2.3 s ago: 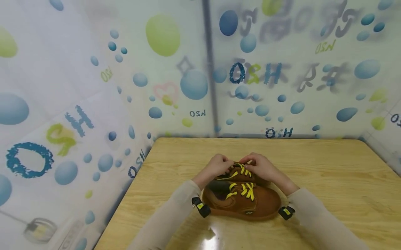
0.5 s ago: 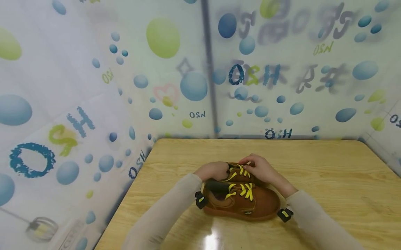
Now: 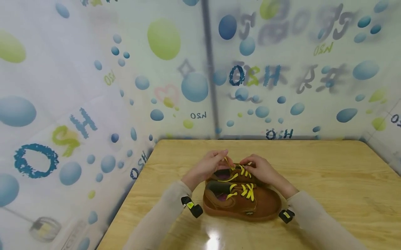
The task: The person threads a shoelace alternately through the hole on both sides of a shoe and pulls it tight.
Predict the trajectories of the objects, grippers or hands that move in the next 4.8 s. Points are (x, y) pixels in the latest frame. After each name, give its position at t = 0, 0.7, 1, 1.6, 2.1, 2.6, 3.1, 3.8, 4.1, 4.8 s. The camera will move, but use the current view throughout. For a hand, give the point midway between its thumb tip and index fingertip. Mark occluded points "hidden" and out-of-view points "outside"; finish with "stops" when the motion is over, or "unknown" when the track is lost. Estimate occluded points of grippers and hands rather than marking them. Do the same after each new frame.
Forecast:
left hand: (226, 158) (227, 178) (223, 181) (223, 172) (224, 166) (229, 174) (227, 159) (228, 171) (227, 173) (229, 171)

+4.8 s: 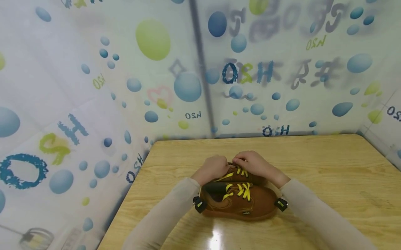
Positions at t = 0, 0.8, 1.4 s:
left hand: (225, 171) (227, 156) unknown
right hand: (230, 164) (227, 152) unknown

